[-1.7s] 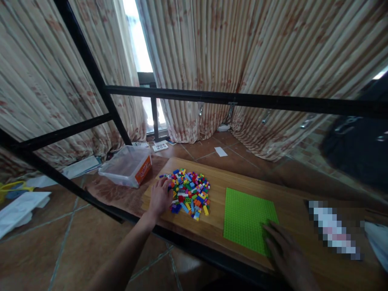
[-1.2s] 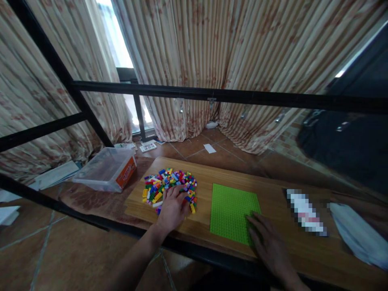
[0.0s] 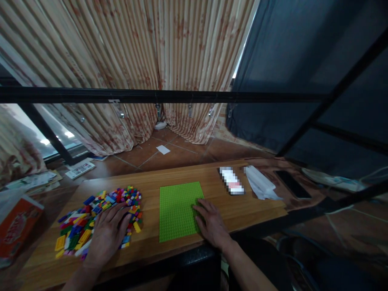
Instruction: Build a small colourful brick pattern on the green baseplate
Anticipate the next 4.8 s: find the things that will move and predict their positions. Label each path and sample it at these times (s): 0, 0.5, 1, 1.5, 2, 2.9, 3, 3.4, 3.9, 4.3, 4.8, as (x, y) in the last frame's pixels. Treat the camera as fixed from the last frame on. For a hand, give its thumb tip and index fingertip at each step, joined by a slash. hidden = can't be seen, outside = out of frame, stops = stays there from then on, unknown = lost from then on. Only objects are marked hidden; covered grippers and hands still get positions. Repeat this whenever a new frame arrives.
left hand: (130, 218)/(130, 210) (143, 221)/(143, 212) (142, 221)/(143, 212) (142, 226)/(143, 216) (139, 227)/(141, 218) (140, 230)/(142, 221) (140, 231)/(142, 221) (132, 232)/(131, 224) (127, 232)/(124, 223) (129, 227)/(126, 218) (119, 229)/(121, 221)

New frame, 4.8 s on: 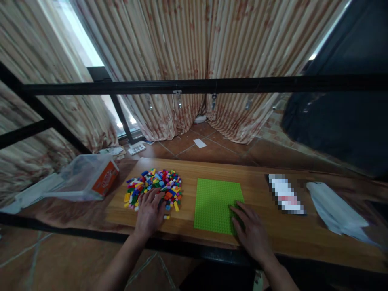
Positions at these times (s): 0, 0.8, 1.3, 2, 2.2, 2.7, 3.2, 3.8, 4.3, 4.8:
left hand: (164, 202)/(165, 195) (166, 199)/(169, 197) (172, 197)/(171, 191) (206, 198)/(208, 192) (205, 197)/(207, 192) (202, 197)/(207, 193) (203, 197)/(206, 192) (202, 196)/(205, 193) (198, 197)/(207, 189) (204, 198)/(206, 193)

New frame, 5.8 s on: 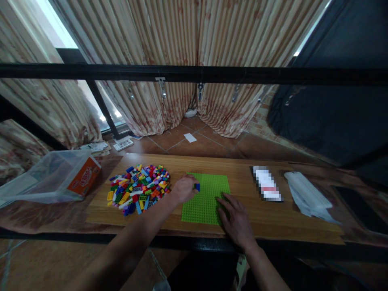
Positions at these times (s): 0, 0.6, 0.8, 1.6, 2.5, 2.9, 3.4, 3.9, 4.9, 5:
right hand: (221, 210)/(217, 199) (222, 210)/(217, 199) (222, 210)/(217, 199) (222, 209)/(217, 198) (222, 210)/(216, 198) (222, 210)/(216, 197) (224, 215)/(219, 202) (229, 214)/(222, 205) stops

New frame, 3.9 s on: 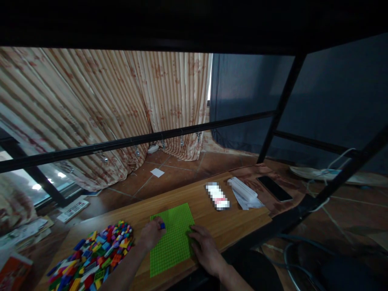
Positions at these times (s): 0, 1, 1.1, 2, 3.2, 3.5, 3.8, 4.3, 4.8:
yellow brick: hidden hidden hidden hidden (124, 278) (136, 267) (146, 257) (162, 243) (160, 242)
left hand: (162, 231)/(164, 228) (163, 232)/(163, 228) (163, 232)/(163, 228) (163, 233)/(164, 226) (124, 285)/(127, 268) (127, 274)/(132, 266) (144, 247)/(150, 242) (162, 250)/(163, 236) (160, 250)/(162, 234)

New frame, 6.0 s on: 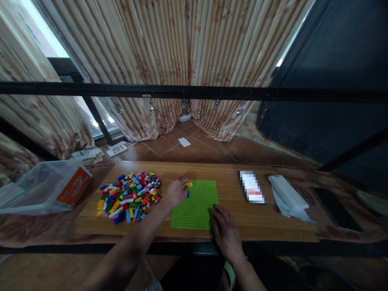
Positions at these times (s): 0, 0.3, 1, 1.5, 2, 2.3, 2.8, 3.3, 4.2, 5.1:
yellow brick: (189, 184) (193, 189) (193, 191) stops
orange brick: hidden hidden hidden hidden hidden hidden hidden hidden (144, 202) (195, 209)
left hand: (187, 187)/(191, 183) (190, 191)/(195, 188) (189, 195)/(192, 186) (183, 200)/(185, 187) (184, 199)/(189, 189) (185, 203)/(192, 192) (185, 204)/(191, 193) (148, 233)/(155, 229) (141, 225)/(143, 224) (163, 218)/(166, 214)
right hand: (215, 221)/(210, 212) (216, 222)/(210, 212) (210, 206)/(206, 199) (194, 192)/(192, 191) (193, 192)/(192, 193) (193, 192)/(192, 193) (192, 193)/(192, 190) (185, 213)/(181, 211) (145, 203)/(143, 199) (197, 211)/(196, 205)

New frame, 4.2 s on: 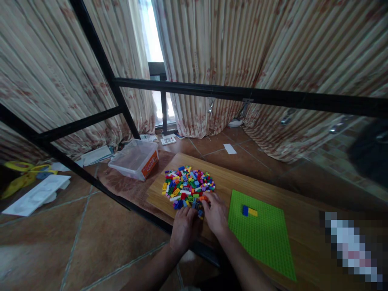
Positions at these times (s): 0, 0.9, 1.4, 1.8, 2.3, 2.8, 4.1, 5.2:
orange brick: (204, 198) (262, 232) (264, 213) (263, 212) (262, 212) (259, 213) (217, 209) hidden
dark blue brick: hidden (178, 203) (178, 203) (178, 203) (178, 203) (178, 203) (187, 206) (203, 201)
left hand: (197, 219)/(198, 219) (222, 224)/(224, 221) (220, 213)/(227, 208) (220, 214)/(227, 208) (220, 214)/(228, 209) (219, 215)/(225, 209) (189, 208)/(188, 199) (205, 205)/(204, 196)
right hand: (204, 200)/(201, 194) (262, 236)/(259, 227) (265, 216)/(259, 206) (265, 216)/(262, 204) (263, 213)/(257, 211) (260, 217)/(256, 212) (217, 224)/(211, 220) (205, 203)/(204, 199)

